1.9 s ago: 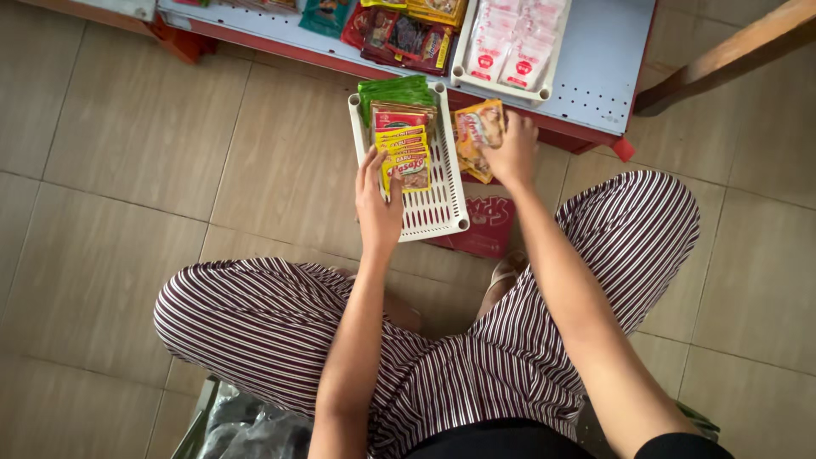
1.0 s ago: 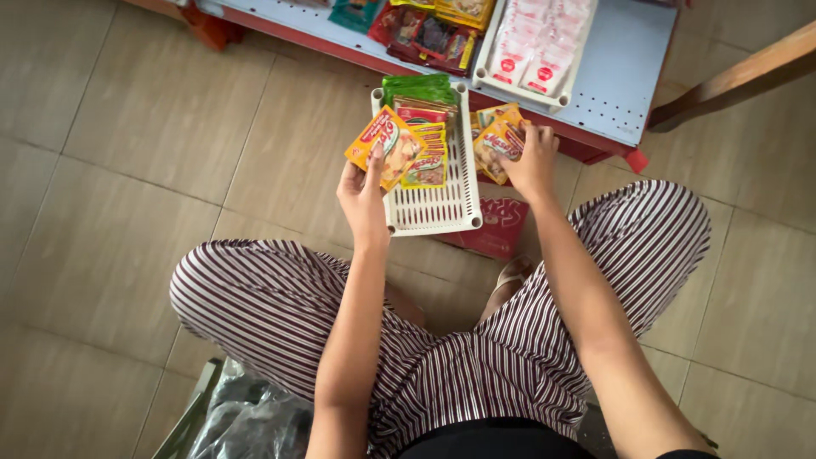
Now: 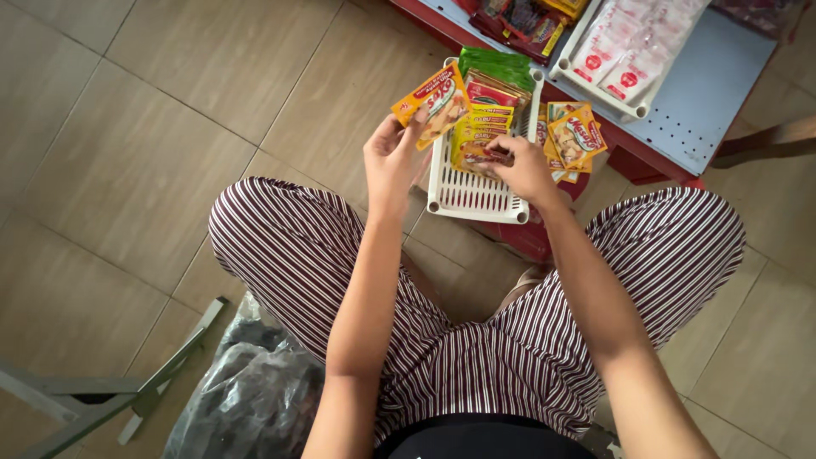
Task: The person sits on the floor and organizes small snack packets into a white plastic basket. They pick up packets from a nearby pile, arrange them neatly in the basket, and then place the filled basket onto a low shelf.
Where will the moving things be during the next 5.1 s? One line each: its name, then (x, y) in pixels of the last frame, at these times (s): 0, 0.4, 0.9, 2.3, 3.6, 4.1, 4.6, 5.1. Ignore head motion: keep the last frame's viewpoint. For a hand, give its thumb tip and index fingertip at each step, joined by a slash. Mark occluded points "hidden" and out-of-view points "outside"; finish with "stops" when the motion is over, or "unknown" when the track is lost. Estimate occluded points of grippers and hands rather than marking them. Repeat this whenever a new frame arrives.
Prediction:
orange Masako seasoning packet: (433, 105) (437, 103) (436, 102) (488, 145) (480, 161) stops
left hand: (419, 115)/(423, 107) (423, 113)/(427, 110) (420, 112)/(426, 108) (477, 141)/(470, 138) (467, 184)/(453, 144) (467, 182)/(458, 132) (464, 177)/(456, 124) (464, 175)/(451, 119)
right hand: (481, 167)/(489, 147) (479, 160)/(487, 141) (478, 160)/(499, 115) (504, 159)/(507, 157) (479, 182)/(511, 154) (474, 180)/(504, 154) (473, 178)/(514, 118) (478, 179)/(518, 121)

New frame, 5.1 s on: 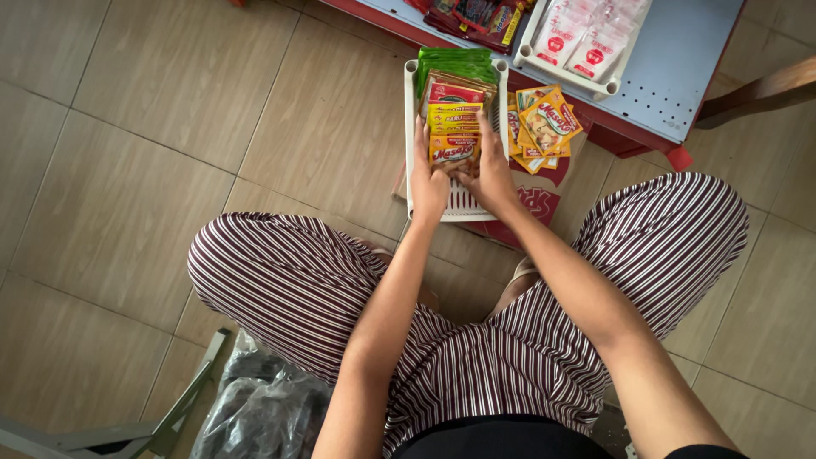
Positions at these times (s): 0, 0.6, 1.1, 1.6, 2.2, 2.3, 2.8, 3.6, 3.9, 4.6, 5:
orange Masako seasoning packet: (551, 121) (551, 121) (551, 121) (551, 121) (551, 121) (551, 121) (551, 122) (474, 146) (472, 137) (476, 125) (409, 104)
orange Masako seasoning packet: hidden hidden hidden hidden hidden hidden hidden (540, 124) (545, 126) (483, 154) (460, 153)
left hand: (441, 173)/(418, 119) (443, 171)/(424, 125) (438, 168)/(421, 119) (434, 165)/(413, 119) (437, 162)/(421, 122) (447, 156)/(437, 122) (449, 154)/(450, 132) (465, 152)/(468, 151) (459, 146)/(466, 149) (470, 150)/(466, 156) (407, 127)/(410, 121)
right hand: (456, 175)/(484, 111) (447, 170)/(497, 114) (451, 173)/(487, 120) (458, 176)/(496, 123) (459, 173)/(495, 123) (475, 156)/(510, 112) (560, 125)/(576, 118) (522, 146)/(546, 103) (520, 143)/(528, 125) (508, 148)/(506, 147) (496, 148)/(493, 147)

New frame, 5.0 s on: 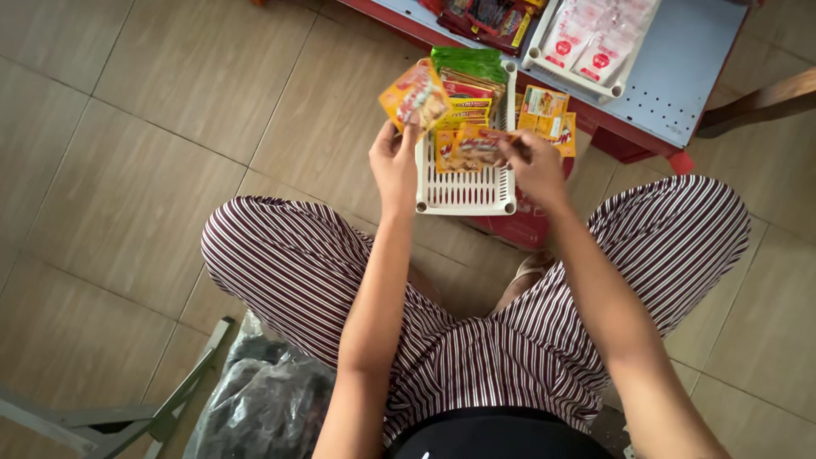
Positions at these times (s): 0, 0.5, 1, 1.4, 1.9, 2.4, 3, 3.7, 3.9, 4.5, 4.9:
orange Masako seasoning packet: (416, 97) (416, 98) (421, 98) (420, 99) (487, 136) (464, 154) (460, 155) (467, 153) stops
left hand: (413, 120)/(416, 114) (417, 122)/(419, 112) (420, 124)/(423, 113) (420, 125)/(422, 114) (467, 157)/(461, 138) (418, 140)/(429, 138) (430, 143)/(425, 133) (436, 144)/(432, 128) (440, 144)/(433, 130) (433, 142)/(434, 125) (453, 145)/(450, 119)
right hand: (501, 145)/(498, 144) (472, 158)/(486, 139) (466, 161)/(490, 129) (464, 162)/(495, 118) (502, 143)/(505, 135) (474, 166)/(487, 161) (467, 174)/(490, 141) (464, 176)/(488, 144) (464, 177)/(490, 145) (472, 180)/(504, 132) (526, 131)/(531, 116)

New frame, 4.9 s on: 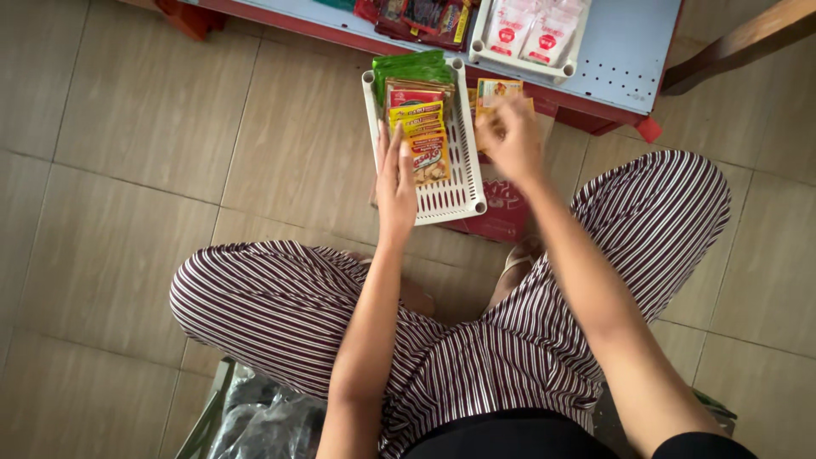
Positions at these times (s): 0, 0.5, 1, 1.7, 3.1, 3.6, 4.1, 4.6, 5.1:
orange Masako seasoning packet: (500, 101) (491, 108) (472, 134) (416, 122) (424, 126) (409, 116) (394, 116) (423, 126) (444, 135)
orange Masako seasoning packet: (511, 126) (511, 126) (511, 126) (507, 124) (461, 143) (450, 121) (528, 80) (492, 110) (502, 111)
left hand: (406, 151)/(399, 125) (448, 168)/(453, 143) (442, 150)/(441, 132) (416, 146)/(410, 137) (432, 154)/(422, 133) (413, 143)/(407, 126) (394, 148)/(387, 132) (419, 157)/(415, 139) (436, 166)/(432, 145)
right hand: (481, 123)/(484, 107) (489, 122)/(493, 99) (484, 133)/(477, 123) (504, 128)/(524, 110) (456, 134)/(458, 116) (454, 142)/(452, 129) (529, 97)/(534, 88) (484, 139)/(485, 112) (462, 163)/(456, 148)

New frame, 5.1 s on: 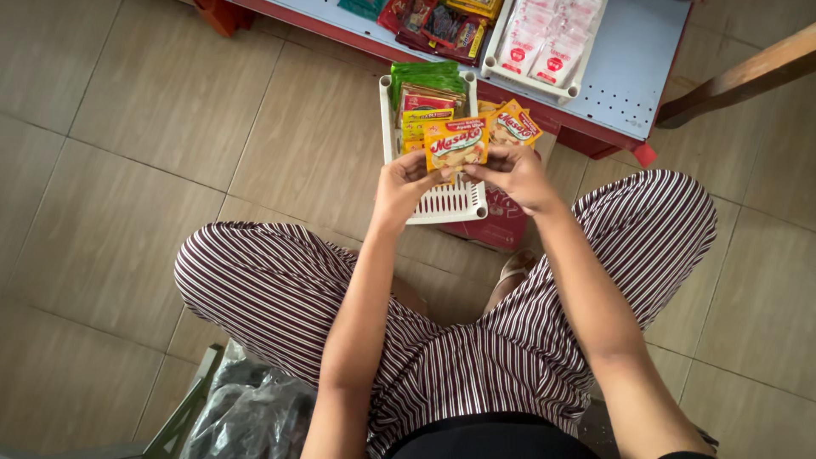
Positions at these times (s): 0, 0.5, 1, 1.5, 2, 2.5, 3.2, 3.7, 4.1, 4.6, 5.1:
orange Masako seasoning packet: (456, 144) (463, 153) (456, 142) (463, 143) (432, 173) (431, 169) (432, 165) stops
left hand: (447, 172)/(444, 153) (440, 179)/(443, 151) (430, 171)/(426, 146) (407, 153)/(410, 137) (402, 159)/(399, 148) (420, 187)/(405, 158) (427, 194)/(398, 144) (422, 190)/(397, 141) (431, 178)/(406, 142) (431, 176)/(405, 142) (426, 177)/(399, 131)
right hand: (471, 172)/(466, 157) (487, 172)/(480, 164) (488, 172)/(475, 158) (487, 157)/(487, 147) (452, 175)/(458, 171) (443, 185)/(459, 152) (442, 183)/(462, 147) (441, 181)/(461, 146) (439, 180)/(459, 140) stops

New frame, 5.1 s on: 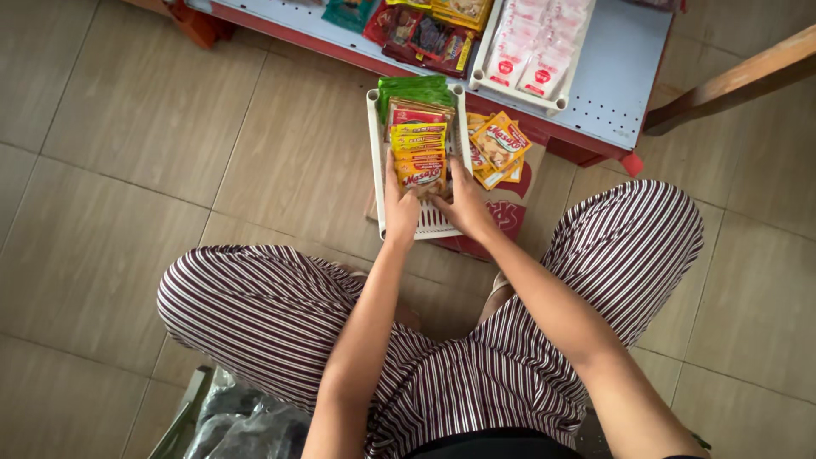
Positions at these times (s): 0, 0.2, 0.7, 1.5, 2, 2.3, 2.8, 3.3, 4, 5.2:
orange Masako seasoning packet: (500, 140) (500, 140) (499, 143) (468, 179) (456, 177) (453, 175) (425, 192) (428, 190) (428, 185) (432, 181)
orange Masako seasoning packet: hidden hidden hidden (482, 148) (482, 148) (482, 148) (482, 148) (482, 148) (482, 148) (517, 141)
left hand: (417, 190)/(389, 145) (415, 194)/(389, 151) (409, 183)/(384, 140) (457, 191)/(451, 173) (443, 179)/(442, 171) (424, 170)/(428, 170) (392, 180)/(396, 175) (419, 204)/(407, 175) (421, 207)/(404, 175) (433, 180)/(431, 156)
right hand: (430, 197)/(449, 153) (429, 196)/(450, 157) (500, 155)/(532, 131) (482, 170)/(478, 156) (472, 178)/(474, 174) (472, 176)/(474, 175) (442, 196)/(447, 194) (444, 190)/(456, 169) (442, 195)/(458, 171) (530, 143)/(536, 134)

